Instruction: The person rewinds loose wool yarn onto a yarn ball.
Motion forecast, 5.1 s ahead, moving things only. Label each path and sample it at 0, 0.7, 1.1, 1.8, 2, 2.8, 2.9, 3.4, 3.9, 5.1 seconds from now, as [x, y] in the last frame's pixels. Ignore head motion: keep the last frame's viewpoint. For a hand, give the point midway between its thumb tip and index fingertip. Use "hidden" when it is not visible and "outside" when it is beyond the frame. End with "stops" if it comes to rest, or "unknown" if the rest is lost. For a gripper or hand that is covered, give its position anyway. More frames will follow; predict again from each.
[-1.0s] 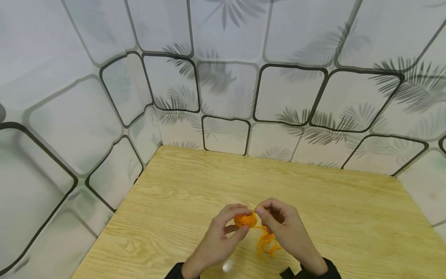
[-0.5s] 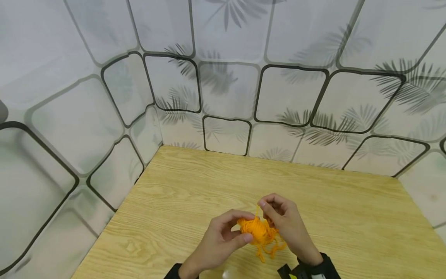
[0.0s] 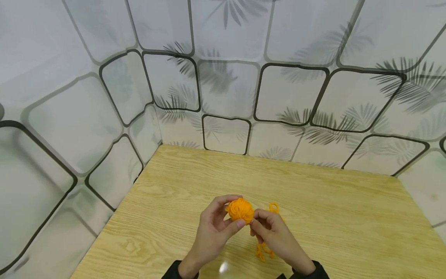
orange yarn ball: [240, 211] [231, 205] [235, 211] [250, 231] [249, 225] [234, 207] [233, 208] [244, 228] [254, 238] [231, 205]
loose orange yarn: [268, 235] [274, 223] [269, 233] [271, 238] [268, 242] [272, 222] [271, 222] [267, 244] [271, 237] [270, 221]
left hand: [239, 209] [233, 203] [241, 209] [253, 229] [250, 224] [236, 205] [237, 205] [251, 227] [256, 238] [236, 202]
right hand: [249, 222] [244, 236] [257, 228] [266, 205] [259, 210] [244, 229] [245, 228] [259, 215] [265, 206] [250, 234]

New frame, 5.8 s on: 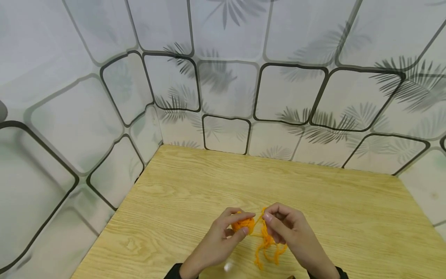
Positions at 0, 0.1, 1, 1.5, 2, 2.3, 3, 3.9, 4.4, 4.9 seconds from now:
orange yarn ball: [242, 224] [246, 229] [246, 223] [235, 206] [234, 212] [237, 220] [251, 242] [232, 209] [235, 217] [247, 235]
loose orange yarn: [269, 242] [269, 241] [268, 249] [264, 233] [263, 235] [263, 250] [271, 252] [259, 267] [256, 256] [268, 255]
left hand: [251, 222] [253, 225] [245, 221] [238, 205] [240, 211] [247, 219] [252, 239] [234, 207] [240, 213] [250, 232]
right hand: [266, 218] [269, 215] [259, 214] [247, 230] [250, 230] [254, 227] [266, 205] [242, 236] [247, 231] [259, 215]

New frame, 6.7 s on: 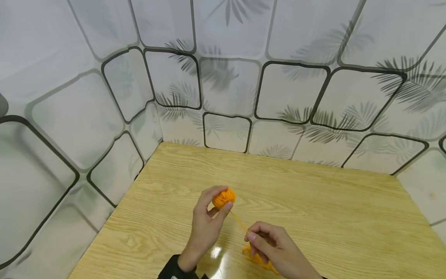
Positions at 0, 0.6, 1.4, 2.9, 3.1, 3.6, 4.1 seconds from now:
orange yarn ball: [224, 198] [242, 229] [235, 217] [241, 226] [244, 231] [249, 246] [238, 224]
loose orange yarn: [259, 258] [270, 257] [264, 257] [270, 259] [270, 258] [272, 254] [259, 255]
left hand: [230, 196] [247, 228] [233, 214] [248, 225] [249, 230] [249, 246] [235, 225]
right hand: [250, 237] [273, 217] [255, 219] [265, 221] [271, 217] [275, 205] [251, 220]

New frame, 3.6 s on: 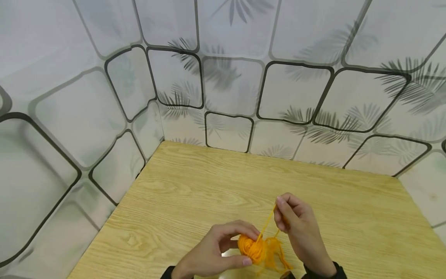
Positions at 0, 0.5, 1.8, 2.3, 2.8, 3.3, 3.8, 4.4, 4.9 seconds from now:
orange yarn ball: [252, 246] [240, 225] [236, 217] [242, 241] [253, 258] [249, 244] [236, 205] [244, 203] [255, 222]
loose orange yarn: [274, 254] [261, 255] [267, 262] [276, 257] [275, 252] [273, 255] [260, 258] [263, 258] [274, 244]
left hand: [251, 246] [237, 225] [242, 220] [249, 242] [253, 257] [245, 243] [234, 206] [247, 201] [258, 218]
right hand: [278, 205] [253, 220] [266, 230] [291, 209] [293, 195] [278, 203] [252, 225] [250, 229] [262, 204]

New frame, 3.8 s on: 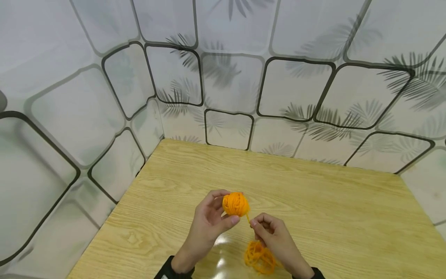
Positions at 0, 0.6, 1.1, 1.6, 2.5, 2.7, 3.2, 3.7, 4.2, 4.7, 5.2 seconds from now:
orange yarn ball: [236, 204] [243, 201] [255, 220] [253, 208] [249, 191] [248, 195] [259, 210] [251, 193] [249, 185] [253, 189] [256, 191]
loose orange yarn: [260, 257] [263, 257] [274, 242] [268, 237] [268, 241] [265, 242] [263, 243] [261, 242] [260, 240] [262, 240] [262, 235]
left hand: [234, 205] [247, 200] [257, 217] [254, 205] [253, 189] [252, 192] [259, 207] [252, 189] [251, 182] [255, 187] [259, 191]
right hand: [252, 223] [249, 228] [262, 203] [255, 203] [258, 205] [266, 197] [264, 196] [258, 206] [255, 204] [266, 187] [264, 187]

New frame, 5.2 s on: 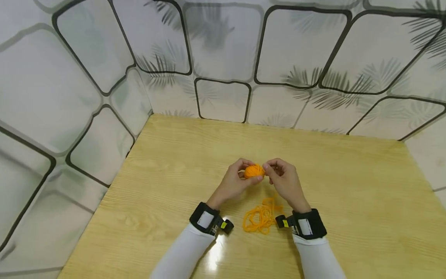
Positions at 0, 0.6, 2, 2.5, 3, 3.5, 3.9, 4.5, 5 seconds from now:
orange yarn ball: [254, 172] [253, 161] [251, 157] [244, 158] [227, 156] [253, 196] [242, 150] [257, 179] [261, 172]
loose orange yarn: [261, 217] [262, 213] [269, 201] [271, 204] [274, 203] [280, 200] [275, 205] [270, 203] [282, 201]
left hand: [258, 172] [253, 159] [248, 156] [246, 156] [235, 158] [251, 192] [239, 150] [260, 179] [257, 170]
right hand: [263, 167] [261, 169] [257, 171] [259, 178] [277, 172] [285, 160] [255, 177] [270, 171] [266, 167]

